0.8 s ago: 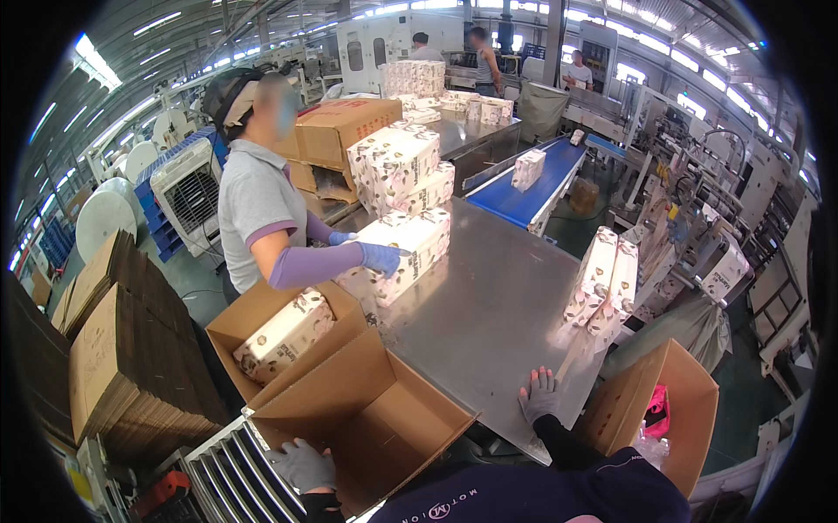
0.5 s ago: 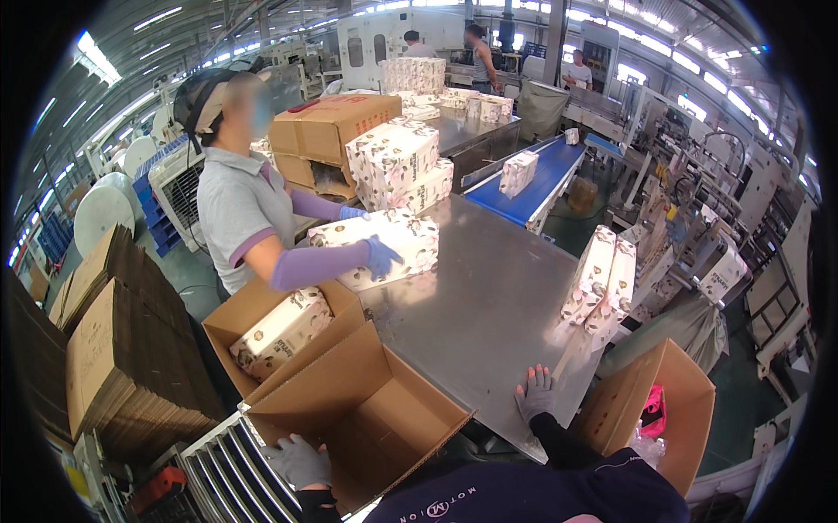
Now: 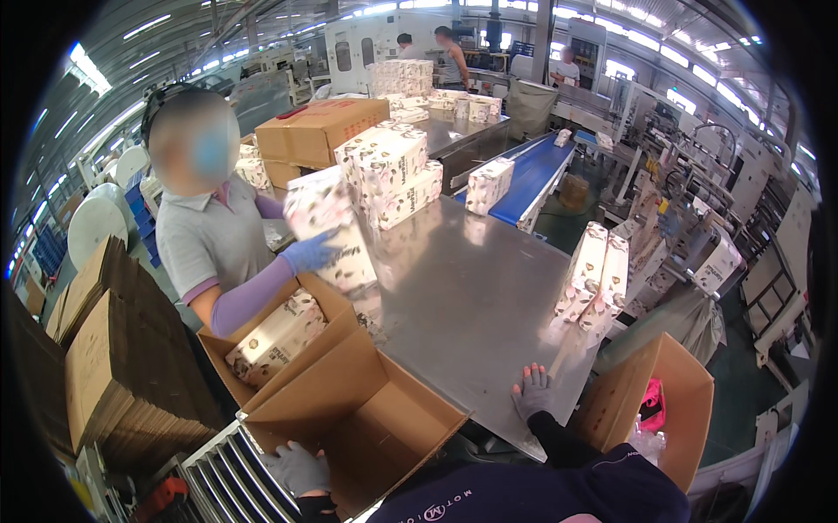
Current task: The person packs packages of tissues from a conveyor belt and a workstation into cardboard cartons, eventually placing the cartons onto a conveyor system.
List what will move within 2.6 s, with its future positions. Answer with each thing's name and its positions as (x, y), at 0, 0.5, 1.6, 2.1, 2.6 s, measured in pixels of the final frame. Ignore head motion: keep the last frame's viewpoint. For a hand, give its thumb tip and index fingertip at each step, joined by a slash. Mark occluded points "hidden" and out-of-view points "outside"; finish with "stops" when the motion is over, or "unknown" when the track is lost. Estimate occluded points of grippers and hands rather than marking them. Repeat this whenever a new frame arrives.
right hand: (515, 388)/(528, 368) (514, 388)/(527, 369) (514, 388)/(527, 369) (515, 392)/(528, 370) (481, 270)/(482, 243)

